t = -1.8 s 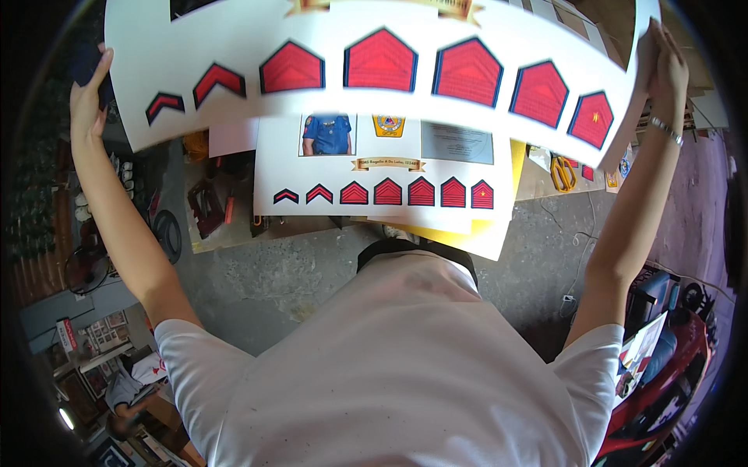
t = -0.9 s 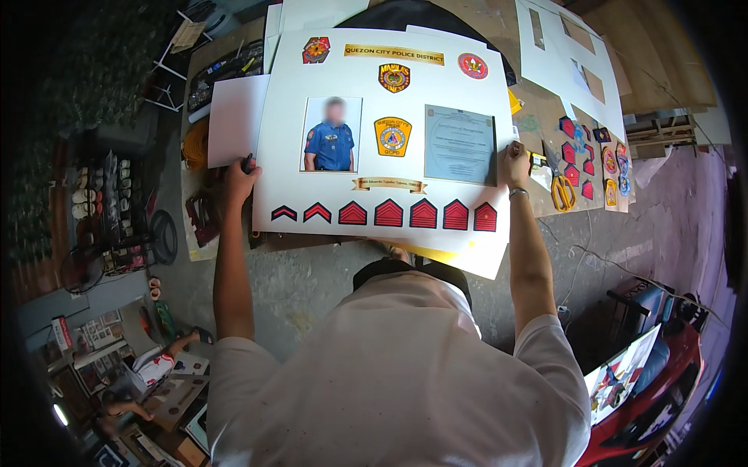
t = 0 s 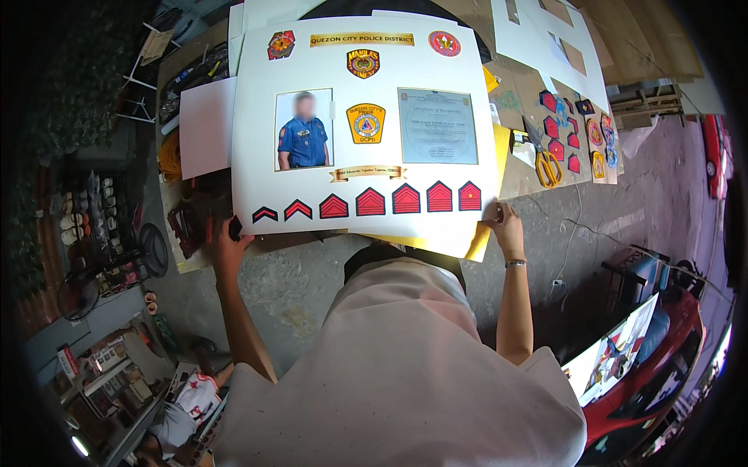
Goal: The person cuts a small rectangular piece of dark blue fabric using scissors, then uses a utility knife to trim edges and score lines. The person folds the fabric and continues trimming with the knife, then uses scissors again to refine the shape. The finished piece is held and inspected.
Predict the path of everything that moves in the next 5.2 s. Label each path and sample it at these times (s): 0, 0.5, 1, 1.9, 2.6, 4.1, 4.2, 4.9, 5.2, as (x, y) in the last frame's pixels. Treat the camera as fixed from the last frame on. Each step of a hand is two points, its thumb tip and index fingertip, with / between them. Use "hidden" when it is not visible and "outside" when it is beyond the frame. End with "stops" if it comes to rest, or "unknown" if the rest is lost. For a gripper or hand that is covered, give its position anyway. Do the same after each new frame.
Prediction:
dark blue fabric shoulder patch: (234, 229) (224, 233) (468, 220) (575, 266) (565, 174) (579, 331) (567, 355) (516, 447) (518, 456)
yellow-handled scissors: (543, 158) (543, 158) (543, 158) (543, 158) (531, 147) (602, 304) (589, 321) (528, 398) (521, 403)
left hand: (254, 239)/(232, 218) (242, 231)/(219, 215) (442, 171)/(485, 196) (581, 241)/(571, 263) (552, 142)/(569, 164) (568, 366)/(572, 311) (552, 387)/(561, 341) (512, 464)/(502, 444) outside/(501, 454)
right hand: (485, 221)/(497, 206) (490, 222)/(500, 207) (479, 248)/(492, 234) (581, 264)/(587, 262) (531, 168)/(536, 160) (617, 299)/(598, 290) (605, 316)/(588, 304) (541, 390)/(537, 382) (537, 393)/(526, 385)

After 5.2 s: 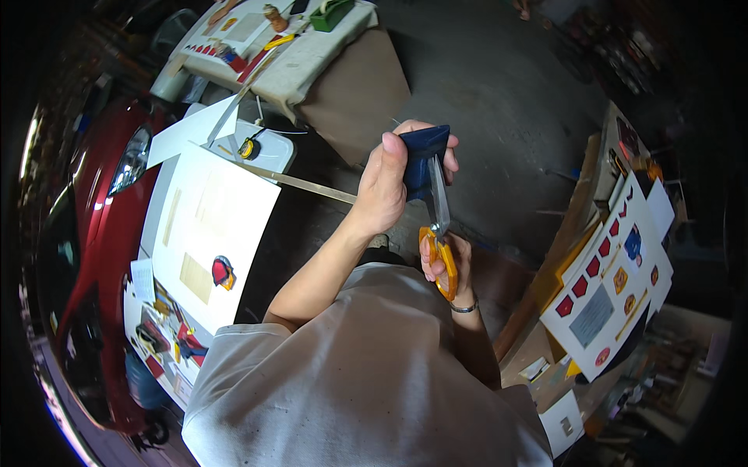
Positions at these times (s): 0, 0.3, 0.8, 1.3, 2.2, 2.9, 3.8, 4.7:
dark blue fabric shoulder patch: (422, 159) (429, 175) (436, 170) (432, 164) (412, 166) (419, 164) (322, 122) (207, 47)
yellow-handled scissors: (438, 232) (444, 230) (454, 228) (450, 217) (448, 220) (445, 214) (388, 167) (269, 76)
left hand: (379, 131)/(448, 142) (389, 167)/(450, 150) (379, 161)/(447, 140) (388, 152)/(441, 139) (368, 150)/(423, 140) (387, 152)/(425, 138) (275, 118)/(336, 98) (177, 54)/(223, 36)
right hand: (425, 262)/(427, 253) (430, 264)/(435, 248) (446, 262)/(451, 249) (443, 241)/(449, 240) (468, 250)/(444, 245) (463, 249)/(444, 236) (425, 190)/(401, 198) (298, 90)/(299, 110)

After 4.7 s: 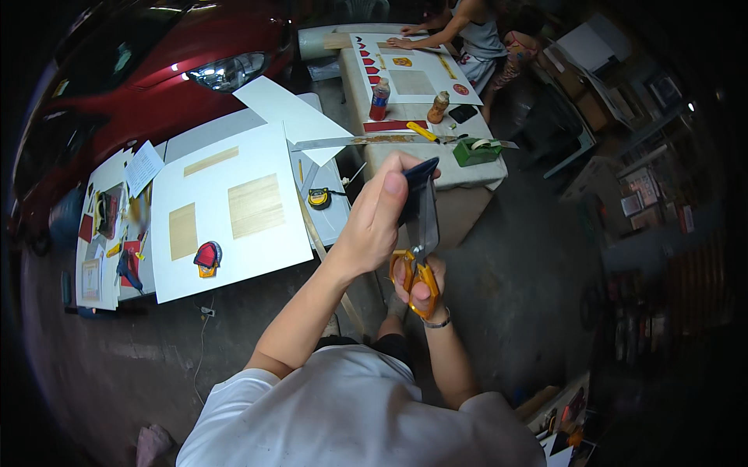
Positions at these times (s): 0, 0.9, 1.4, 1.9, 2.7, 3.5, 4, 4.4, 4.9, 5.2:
dark blue fabric shoulder patch: (415, 189) (505, 130) (502, 134) (494, 129) (411, 152) (424, 152) (420, 158) (422, 159) (408, 158) (424, 160)
yellow-handled scissors: (417, 253) (485, 188) (490, 188) (473, 190) (471, 241) (459, 234) (459, 236) (456, 230) (441, 236) (457, 230)
left hand: (392, 171)/(430, 179) (503, 107)/(498, 108) (497, 113)/(500, 120) (491, 111)/(483, 114) (358, 131)/(414, 108) (382, 125)/(431, 120) (374, 132)/(428, 125) (381, 131)/(426, 125) (362, 135)/(409, 128) (387, 138)/(426, 136)
right hand: (426, 298)/(402, 279) (515, 216)/(467, 214) (523, 215)/(472, 218) (501, 219)/(456, 219) (511, 257)/(470, 264) (501, 234)/(461, 270) (503, 234)/(465, 273) (500, 248)/(452, 258) (449, 263)/(447, 256) (490, 251)/(453, 256)

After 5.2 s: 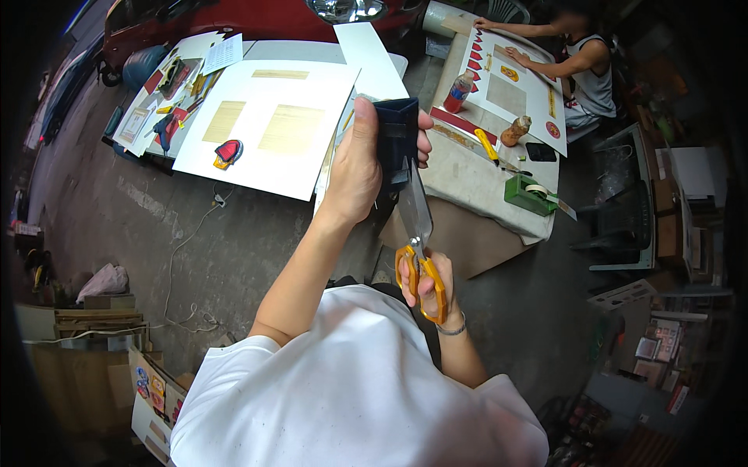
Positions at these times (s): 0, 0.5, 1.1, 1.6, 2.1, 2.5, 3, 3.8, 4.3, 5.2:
dark blue fabric shoulder patch: (396, 142) (402, 175) (400, 204) (387, 200) (357, 199) (339, 212) (346, 208) (360, 233) (373, 262) (360, 274)
yellow-handled scissors: (417, 246) (491, 200) (492, 199) (485, 198) (463, 191) (430, 203) (412, 202) (431, 198) (420, 204) (467, 202)
left hand: (349, 95)/(422, 120) (359, 132)/(417, 147) (355, 169)/(402, 175) (341, 159)/(387, 169) (316, 157)/(357, 168) (331, 161)/(340, 194) (307, 164)/(350, 188) (362, 243)/(355, 209) (380, 259)/(370, 254) (357, 265)/(350, 265)
right hand: (429, 291)/(405, 272) (439, 231)/(456, 219) (438, 217)/(448, 212) (428, 216)/(443, 211) (416, 214)/(424, 212) (396, 227)/(403, 226) (374, 235)/(395, 228) (394, 226)/(410, 226) (389, 233)/(404, 229) (463, 213)/(474, 213)

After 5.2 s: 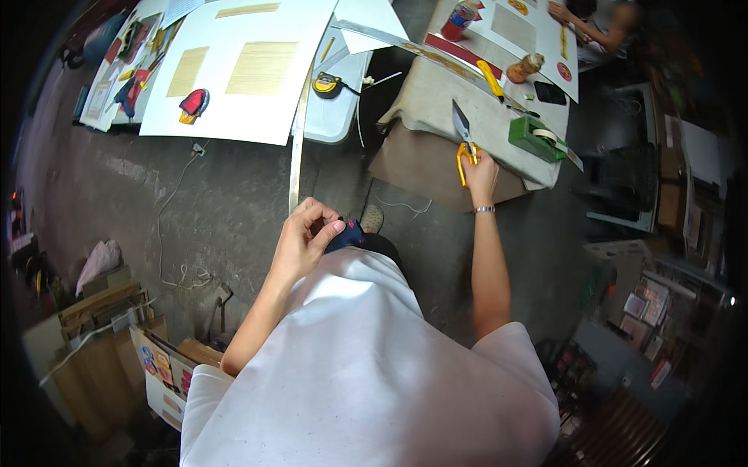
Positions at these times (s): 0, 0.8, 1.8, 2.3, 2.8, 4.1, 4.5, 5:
dark blue fabric shoulder patch: (345, 236) (328, 261) (318, 274) (301, 260) (284, 241) (273, 270) (267, 254) (259, 243)
yellow-handled scissors: (467, 142) (469, 114) stops
yellow and black utility knife: (490, 78) (487, 73) (294, 226) (153, 280) (189, 269) (130, 310) (198, 291) (208, 281)
left hand: (341, 225)/(332, 225) (316, 254)/(307, 259) (305, 256)/(306, 261) (285, 239)/(290, 243) (265, 224)/(263, 223) (283, 296)/(276, 293) (273, 289)/(265, 284) (268, 278)/(259, 272)
right hand: (462, 154)/(474, 155) (483, 76)/(496, 77) (376, 221)/(378, 181) (322, 260)/(321, 247) (306, 233)/(315, 221) (308, 303)/(310, 287) (295, 289)/(303, 258) (285, 288)/(291, 255)

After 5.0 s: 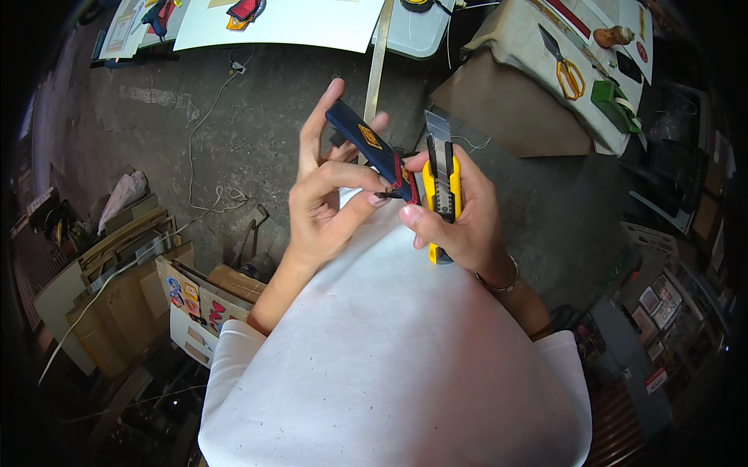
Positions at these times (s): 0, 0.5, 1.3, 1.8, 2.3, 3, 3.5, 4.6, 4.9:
dark blue fabric shoulder patch: (374, 149) (361, 152) (360, 147) (363, 150) (360, 148) (360, 154) (360, 154) (348, 139) (355, 132)
yellow and black utility knife: (442, 190) (453, 206) (435, 220) (432, 217) (457, 224) (441, 227) (433, 223) (429, 210) (483, 175)
left hand: (390, 196)/(374, 187) (377, 181)/(370, 175) (369, 172)/(377, 168) (368, 174)/(377, 173) (369, 176)/(368, 170) (377, 185)/(373, 179) (375, 186)/(370, 180) (363, 166)/(359, 162) (368, 155)/(362, 146)
right hand: (404, 210)/(411, 170) (444, 210)/(439, 169) (437, 226)/(425, 186) (446, 235)/(428, 189) (457, 229)/(442, 185) (443, 228)/(425, 187) (438, 227)/(421, 184) (442, 218)/(419, 176) (454, 187)/(449, 154)

